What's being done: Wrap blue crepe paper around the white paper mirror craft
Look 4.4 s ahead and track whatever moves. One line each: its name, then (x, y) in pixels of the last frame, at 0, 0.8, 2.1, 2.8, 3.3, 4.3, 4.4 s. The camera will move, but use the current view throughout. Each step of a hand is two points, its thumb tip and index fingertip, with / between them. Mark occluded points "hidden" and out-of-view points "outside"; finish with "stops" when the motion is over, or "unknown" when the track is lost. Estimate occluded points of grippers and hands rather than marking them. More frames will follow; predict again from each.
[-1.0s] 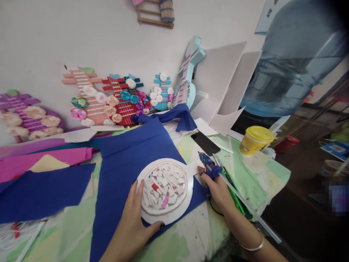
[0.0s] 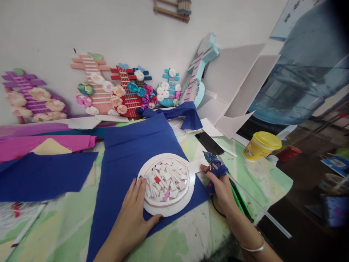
blue hot glue gun: (216, 167) (156, 152) (151, 148) (168, 141) (179, 140) (193, 144) (189, 141)
left hand: (156, 208)/(146, 179) (183, 186)/(161, 164) (183, 185)/(161, 163) unknown
right hand: (207, 171)/(204, 166) (157, 162)/(162, 164) (154, 156)/(162, 156) (169, 148)/(176, 149) (180, 147)/(186, 147) (194, 153)/(202, 155) (189, 150)/(195, 154)

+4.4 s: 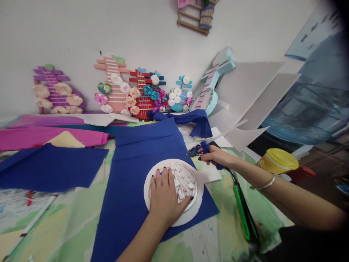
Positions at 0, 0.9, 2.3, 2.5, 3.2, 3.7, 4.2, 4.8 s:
blue hot glue gun: (201, 150) (167, 152) (167, 158) (173, 153) (181, 148) (173, 155) (177, 154) (172, 166)
left hand: (188, 195)/(171, 170) (191, 195)/(170, 170) (191, 222)/(183, 194) (191, 221)/(182, 195) (191, 219)/(183, 195) (191, 220)/(183, 195) (192, 221)/(184, 195) (188, 220)/(183, 194)
right hand: (201, 159)/(207, 163) (169, 163)/(175, 162) (168, 170)/(174, 169) (174, 164)/(177, 165) (180, 160)/(179, 158) (174, 167)/(176, 167) (178, 166)/(181, 165) (174, 182)/(178, 179)

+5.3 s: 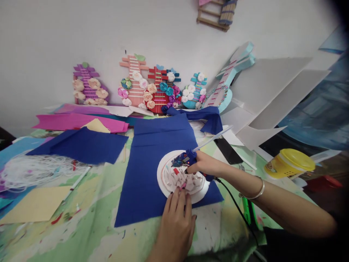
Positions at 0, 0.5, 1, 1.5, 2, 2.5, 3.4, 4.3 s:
blue hot glue gun: (187, 158) (218, 154) (185, 171) (227, 163) (215, 157) (207, 162) (190, 173) (191, 152)
left hand: (192, 211)/(190, 196) (183, 221)/(183, 203) (180, 224)/(181, 207) stops
right hand: (189, 172)/(191, 170) (215, 166)/(219, 165) (185, 189)/(184, 185) (224, 176)/(221, 173) (213, 168)/(214, 168) unknown

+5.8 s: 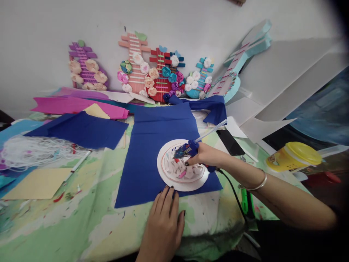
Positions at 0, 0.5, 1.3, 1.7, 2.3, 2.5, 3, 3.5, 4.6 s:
blue hot glue gun: (188, 149) (208, 135) (192, 137) (182, 139) (204, 132) (205, 132) (205, 166) (219, 158) (225, 166)
right hand: (188, 163)/(188, 160) (203, 148)/(206, 146) (190, 147)/(195, 148) (181, 150)/(185, 150) (202, 143)/(205, 143) (201, 143)/(203, 144) (206, 180)/(195, 173) (215, 169)/(211, 163) (223, 178)/(215, 173)

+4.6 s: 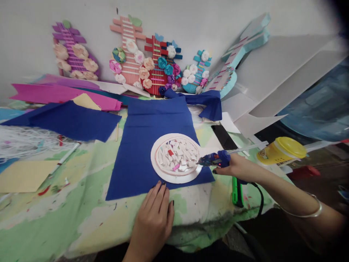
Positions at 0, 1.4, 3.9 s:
blue hot glue gun: (218, 159) (194, 178) (277, 176)
left hand: (170, 202)/(171, 190) (169, 203)/(172, 192) (156, 138)/(146, 147)
right hand: (216, 170)/(208, 165) (197, 186)/(200, 185) (270, 171)/(270, 173)

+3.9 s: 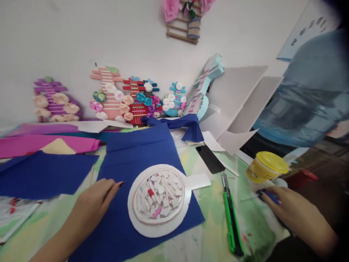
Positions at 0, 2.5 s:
blue hot glue gun: (270, 196) outside
left hand: (123, 187)/(115, 196) outside/(33, 240)
right hand: (259, 194)/(261, 195) outside/(196, 232)

